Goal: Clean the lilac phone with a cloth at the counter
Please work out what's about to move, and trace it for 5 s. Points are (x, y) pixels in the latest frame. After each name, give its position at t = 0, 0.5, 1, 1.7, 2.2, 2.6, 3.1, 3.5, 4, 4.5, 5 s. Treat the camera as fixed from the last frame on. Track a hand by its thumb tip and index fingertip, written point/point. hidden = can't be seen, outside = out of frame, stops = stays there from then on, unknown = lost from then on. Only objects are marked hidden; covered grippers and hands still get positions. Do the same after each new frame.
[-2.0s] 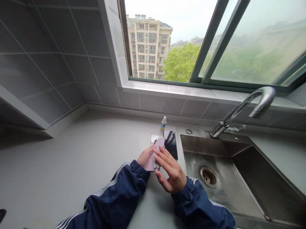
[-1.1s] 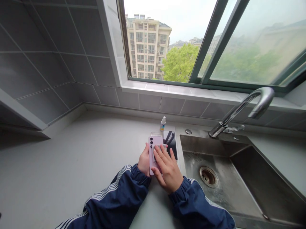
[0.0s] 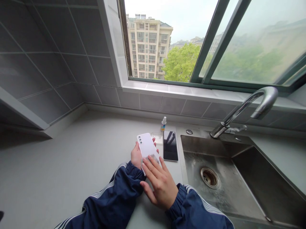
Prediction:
lilac phone: (148, 153) (149, 151) (159, 160) stops
small grey cleaning cloth: (151, 163) (151, 162) (165, 149) (162, 151) (163, 149) (157, 152) (159, 155) (163, 151) (158, 153) (157, 153) (166, 150)
left hand: (140, 141)/(153, 139) (140, 140)/(152, 136) (153, 144)/(164, 141) (153, 142)/(164, 141) (159, 147)/(166, 143) (164, 149)/(169, 150) (156, 144)/(169, 150) (157, 145)/(166, 145) (156, 144)/(166, 146) (155, 144)/(167, 144) (156, 146)/(166, 144)
right hand: (146, 179)/(143, 163) (144, 182)/(144, 160) (158, 160)/(161, 144) (160, 161)/(155, 149) (161, 159)/(158, 146) (157, 164)/(152, 152) (157, 164)/(153, 152) (157, 162)/(157, 147) (155, 166)/(154, 150) (156, 165)/(154, 150) (159, 161)/(160, 146)

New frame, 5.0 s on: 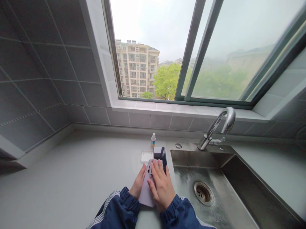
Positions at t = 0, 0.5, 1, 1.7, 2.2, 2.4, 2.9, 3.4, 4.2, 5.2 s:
small grey cleaning cloth: (156, 169) (148, 175) (150, 172) (149, 174) (151, 171) (156, 167) (149, 171) (147, 175) (152, 168) (155, 168)
left hand: (146, 165)/(156, 162) (146, 166)/(155, 165) (146, 166)/(156, 164) (146, 166)/(156, 163) (146, 165)/(156, 162) (146, 166)/(156, 161) (144, 164)/(154, 163) (142, 163)/(154, 163) (149, 172)/(153, 172) (151, 172)/(156, 168)
right hand: (149, 182)/(149, 166) (146, 188)/(143, 170) (145, 187)/(147, 168) (145, 188)/(144, 170) (147, 186)/(147, 167) (148, 183)/(149, 166) (146, 186)/(145, 169) (146, 187)/(144, 170) (150, 183)/(149, 166) (152, 182)/(152, 165)

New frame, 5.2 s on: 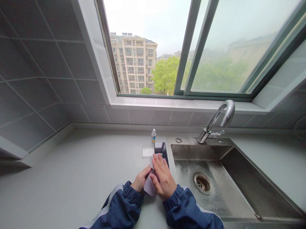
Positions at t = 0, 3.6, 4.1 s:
small grey cleaning cloth: (156, 162) (152, 168) (150, 173)
right hand: (154, 174)/(153, 159) (154, 176)/(151, 162) (152, 180)/(147, 166)

